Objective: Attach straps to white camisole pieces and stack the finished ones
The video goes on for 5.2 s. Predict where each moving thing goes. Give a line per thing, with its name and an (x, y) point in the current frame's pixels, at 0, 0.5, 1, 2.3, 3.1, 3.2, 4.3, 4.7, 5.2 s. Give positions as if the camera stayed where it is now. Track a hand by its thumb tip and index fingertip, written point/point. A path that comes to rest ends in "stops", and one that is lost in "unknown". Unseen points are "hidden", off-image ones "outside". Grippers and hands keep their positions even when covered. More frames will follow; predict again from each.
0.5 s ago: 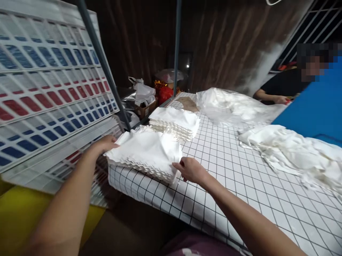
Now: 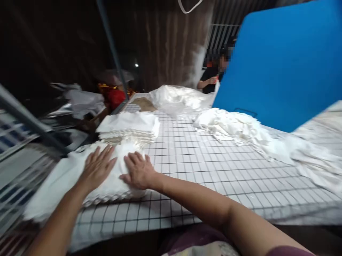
stack of white camisoles: (88, 174) (113, 166) stops
white camisole with straps: hidden (231, 134) (225, 162) (208, 172) (238, 176) (221, 171) (214, 166) (226, 162) (224, 164)
left hand: (116, 160)/(117, 145) (168, 149)/(169, 140) (224, 165)/(217, 166) (197, 190)/(195, 186) (191, 151)/(187, 158) (188, 152)/(187, 155) (229, 190)/(220, 176) (231, 162)/(230, 163) (214, 154)/(216, 157)
right hand: (121, 177)/(124, 159) (221, 138)/(220, 138) (217, 200)/(217, 206) (234, 181)/(237, 186) unknown

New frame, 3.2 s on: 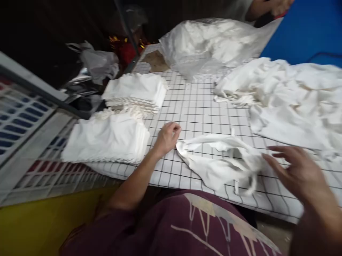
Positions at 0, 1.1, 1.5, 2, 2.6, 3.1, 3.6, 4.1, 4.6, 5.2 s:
white camisole with straps: (220, 162) (218, 151) (231, 153) (228, 155) (233, 141) (234, 137) (236, 139) (236, 148) (259, 156) (262, 129)
left hand: (183, 131)/(182, 134) (226, 184)/(221, 164) (239, 156)/(240, 155) (221, 138)/(224, 142) (221, 116)/(237, 120) (205, 98)/(222, 97) (224, 111)/(240, 115) (244, 110)/(254, 123) (296, 133)/(283, 117) (219, 109)/(224, 110)

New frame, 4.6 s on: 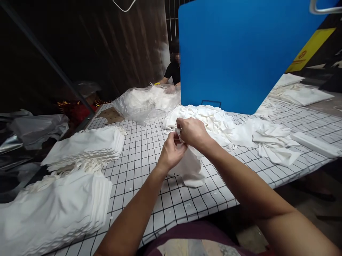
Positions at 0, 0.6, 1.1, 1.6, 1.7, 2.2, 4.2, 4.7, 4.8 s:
white camisole with straps: (189, 162) (184, 146) (183, 143) (175, 133) (165, 119) (171, 172) (176, 155) (165, 148) (159, 129)
left hand: (191, 143)/(184, 137) (158, 142)/(162, 141) (145, 153)/(145, 152) (141, 135)/(139, 135) (128, 122)/(127, 122) (134, 189)/(131, 189) (169, 128)/(169, 128) (129, 121)/(128, 122) unknown
right hand: (182, 132)/(178, 130) (204, 113)/(199, 113) (216, 119)/(213, 117) (199, 106)/(202, 108) (195, 96)/(196, 96) (211, 164)/(208, 161) (180, 170)/(187, 154) (185, 143)/(186, 143) (182, 122)/(184, 121)

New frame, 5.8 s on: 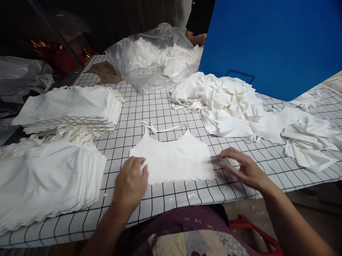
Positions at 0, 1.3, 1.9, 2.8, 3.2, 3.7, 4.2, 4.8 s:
left hand: (145, 166)/(146, 163) (195, 144)/(199, 141) (188, 134)/(195, 126) (187, 133)/(193, 124) (190, 129)/(192, 122) (182, 126)/(181, 121) (185, 136)/(185, 139) (182, 141)/(183, 144)
right hand: (220, 163)/(214, 158) (180, 91)/(182, 92) (208, 150)/(202, 149) (220, 168)/(215, 174) (198, 129)/(193, 130) (191, 134)/(190, 135) (192, 130)/(193, 128) (187, 143)/(185, 142)

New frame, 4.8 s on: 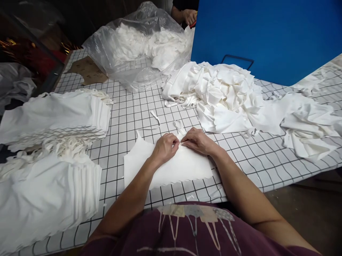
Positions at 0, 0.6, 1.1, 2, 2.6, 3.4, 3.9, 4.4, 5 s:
left hand: (177, 143)/(179, 147) (183, 149)/(179, 150) (182, 150)/(179, 152) (182, 150)/(180, 151) (182, 150)/(180, 150) (183, 149)/(180, 150) (184, 149)/(181, 149) (183, 149)/(183, 150) (185, 149)/(183, 134)
right hand: (183, 145)/(182, 143) (181, 146)/(180, 148) (184, 146)/(186, 148) (183, 146)/(186, 148) (182, 147)/(185, 148) (184, 145)/(187, 148) (182, 142)/(185, 142) (182, 145)/(186, 148) (179, 110)/(184, 109)

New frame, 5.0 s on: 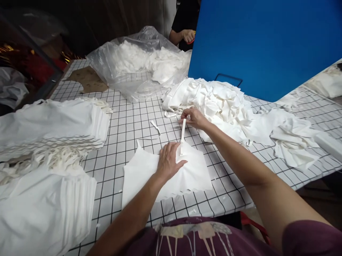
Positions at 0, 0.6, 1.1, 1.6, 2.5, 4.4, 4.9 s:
white camisole with straps: (167, 173) (168, 175) (170, 174) (166, 181) (163, 178) (160, 177) (164, 178)
left hand: (186, 159)/(184, 144) (186, 155)/(187, 145) (155, 165)/(159, 159) (152, 164)/(158, 159) (148, 163)/(156, 152) (143, 156)/(146, 158) (154, 169)/(148, 168)
right hand: (179, 121)/(184, 120) (190, 149)/(188, 137) (173, 145)/(171, 139) unknown

